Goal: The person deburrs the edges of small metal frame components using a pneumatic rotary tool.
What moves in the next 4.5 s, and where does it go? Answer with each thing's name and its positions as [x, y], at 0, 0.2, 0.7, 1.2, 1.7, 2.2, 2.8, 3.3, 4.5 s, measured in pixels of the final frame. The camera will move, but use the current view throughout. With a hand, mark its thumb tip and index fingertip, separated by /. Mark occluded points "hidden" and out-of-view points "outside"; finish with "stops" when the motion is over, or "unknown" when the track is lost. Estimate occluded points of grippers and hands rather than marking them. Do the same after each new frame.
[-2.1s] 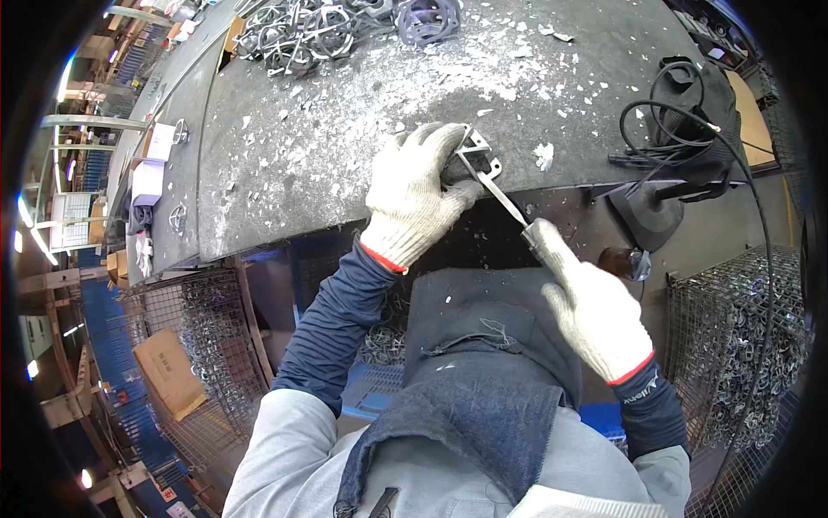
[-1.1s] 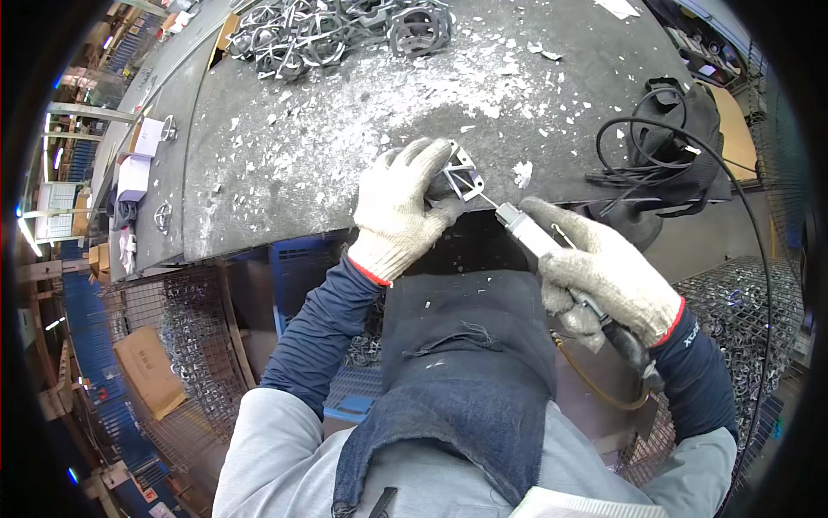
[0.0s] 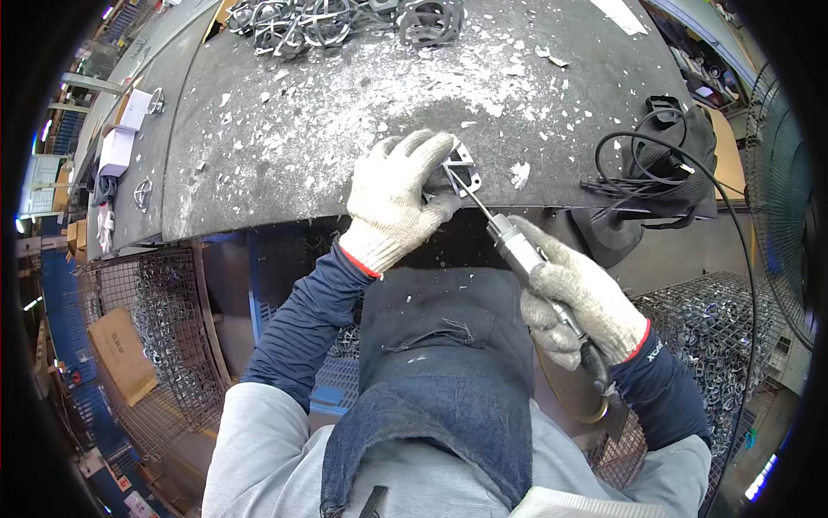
small cast metal frame: [458, 172] [456, 172] [446, 180] [443, 178] [443, 181] [444, 188] [448, 188] [447, 187] [460, 185]
pneumatic filing tool with air hose: [524, 259] [525, 270] [555, 252] [548, 248] [549, 250] [563, 266] [560, 270] [557, 270] [566, 222]
left hand: [445, 199]/[446, 141] [446, 199]/[447, 141] [433, 165]/[456, 153] [441, 169]/[466, 160] [442, 171]/[467, 160] [438, 175]/[463, 161] [438, 177]/[464, 161] [437, 177]/[466, 162] [462, 174]/[478, 169]
right hand: [537, 278]/[515, 233] [532, 294]/[518, 242] [567, 283]/[549, 230] [567, 278]/[541, 233] [572, 282]/[547, 235] [586, 295]/[546, 227] [573, 306]/[538, 241] [569, 306]/[552, 234] [622, 250]/[591, 216]

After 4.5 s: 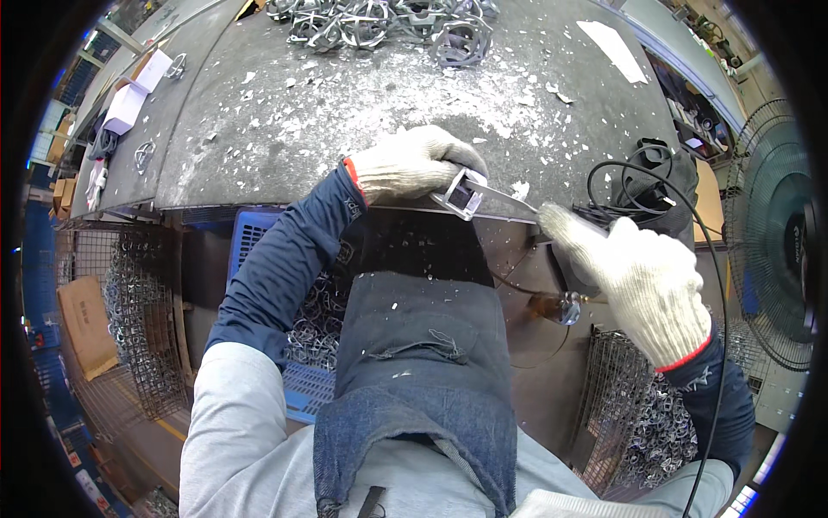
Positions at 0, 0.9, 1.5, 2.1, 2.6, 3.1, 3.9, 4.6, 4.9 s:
pneumatic filing tool with air hose: [559, 233] [554, 244] [556, 241] [511, 270] [520, 265] [533, 290] [535, 238] [533, 240] [550, 239]
left hand: [466, 183]/[479, 182] [465, 184]/[480, 181] [453, 170]/[474, 161] [438, 190]/[460, 140] [432, 190]/[458, 140] [454, 198]/[451, 138] [440, 199]/[463, 144] [445, 204]/[464, 148] [450, 202]/[467, 148]
right hand: [608, 261]/[582, 228] [613, 284]/[567, 228] [605, 277]/[561, 216] [517, 295]/[506, 248] [523, 298]/[520, 234] [536, 318]/[536, 254] [541, 271]/[538, 216] [546, 267]/[522, 223] [561, 264]/[549, 220]

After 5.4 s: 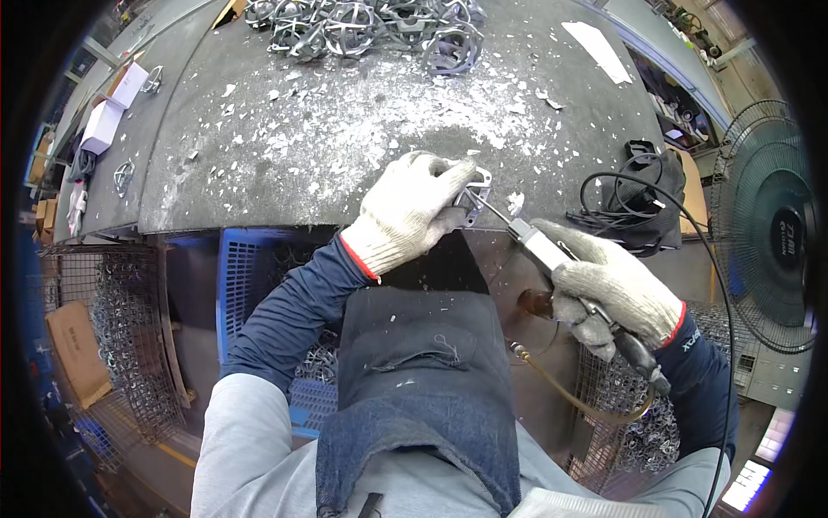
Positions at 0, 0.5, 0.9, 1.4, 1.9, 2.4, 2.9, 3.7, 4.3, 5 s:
pneumatic filing tool with air hose: [547, 253] [550, 268] [553, 264] [550, 276] [545, 295] [518, 291] [522, 296] [541, 273] [536, 295] [537, 282]
left hand: [455, 215]/[474, 163] [452, 210]/[476, 161] [448, 210]/[474, 163] [446, 210]/[473, 163] [439, 199]/[472, 157] [456, 219]/[471, 169] [451, 219]/[468, 170] [446, 221]/[475, 177] [445, 221]/[484, 178] [442, 225]/[480, 172]
right hand: [561, 279]/[540, 236] [560, 291]/[543, 225] [561, 293]/[543, 222] [558, 302]/[539, 247] [550, 325]/[537, 266] [526, 319]/[513, 268] [527, 319]/[514, 266] [544, 300]/[538, 245] [528, 309]/[545, 251] [548, 318]/[521, 263]

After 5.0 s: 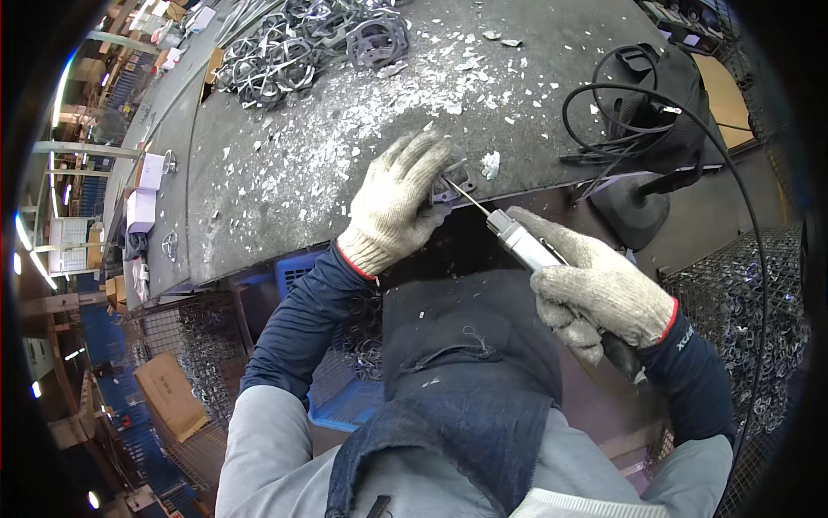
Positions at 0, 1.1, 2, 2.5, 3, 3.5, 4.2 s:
small cast metal frame: [448, 181] [454, 173] [448, 177] [449, 172] [461, 180] [464, 179] [471, 180]
pneumatic filing tool with air hose: [530, 250] [558, 197] [546, 179] [551, 241] [558, 239] [575, 207] [548, 277]
left hand: [434, 210]/[443, 146] [439, 205]/[455, 153] [433, 200]/[445, 143] [437, 206]/[443, 146] [449, 206]/[463, 156] [448, 206]/[465, 158] [458, 201]/[479, 157]
right hand: [542, 292]/[517, 230] [589, 239]/[549, 176] [580, 203]/[535, 161] [572, 258]/[532, 191] [569, 273]/[544, 204] [595, 235]/[558, 172] [557, 307]/[538, 232]

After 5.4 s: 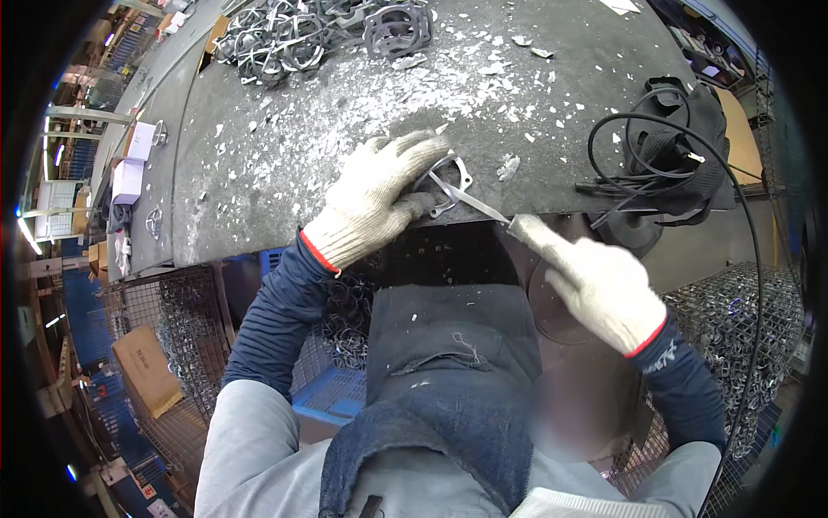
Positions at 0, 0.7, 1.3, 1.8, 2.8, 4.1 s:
small cast metal frame: [444, 183] [444, 189] [445, 193] [448, 200] [449, 199] [443, 184]
pneumatic filing tool with air hose: [534, 242] [542, 270] [558, 222] [559, 214] [581, 204] [558, 277]
left hand: [429, 202]/[446, 147] [431, 224]/[450, 162] [428, 233]/[451, 164] [431, 234]/[458, 173] [432, 233]/[456, 171] [428, 212]/[424, 129]
right hand: [560, 273]/[527, 224] [560, 307]/[532, 236] [576, 263]/[543, 192] [584, 250]/[549, 188] [611, 228]/[562, 171] [561, 309]/[549, 234]

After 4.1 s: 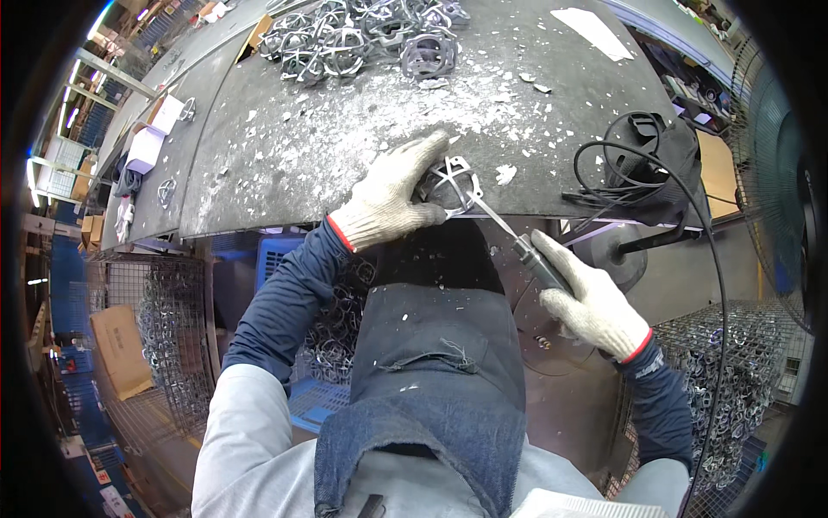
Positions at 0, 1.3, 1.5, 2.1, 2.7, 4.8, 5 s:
small cast metal frame: [450, 186] [425, 196] [418, 201] [388, 183] [398, 180] [439, 173] [445, 185]
pneumatic filing tool with air hose: [546, 271] [486, 277] [489, 275] [491, 264] [487, 291] [496, 290] [520, 291]
left hand: [434, 210]/[441, 137] [425, 175]/[434, 153] [417, 186]/[427, 158] [422, 189]/[428, 174] [408, 158]/[435, 157] [427, 161]/[459, 158] [438, 185]/[451, 179]
right hand: [549, 298]/[539, 234] [477, 304]/[493, 232] [479, 298]/[496, 231] [478, 302]/[487, 233] [480, 320]/[481, 263] [483, 319]/[495, 246] [518, 319]/[506, 258]

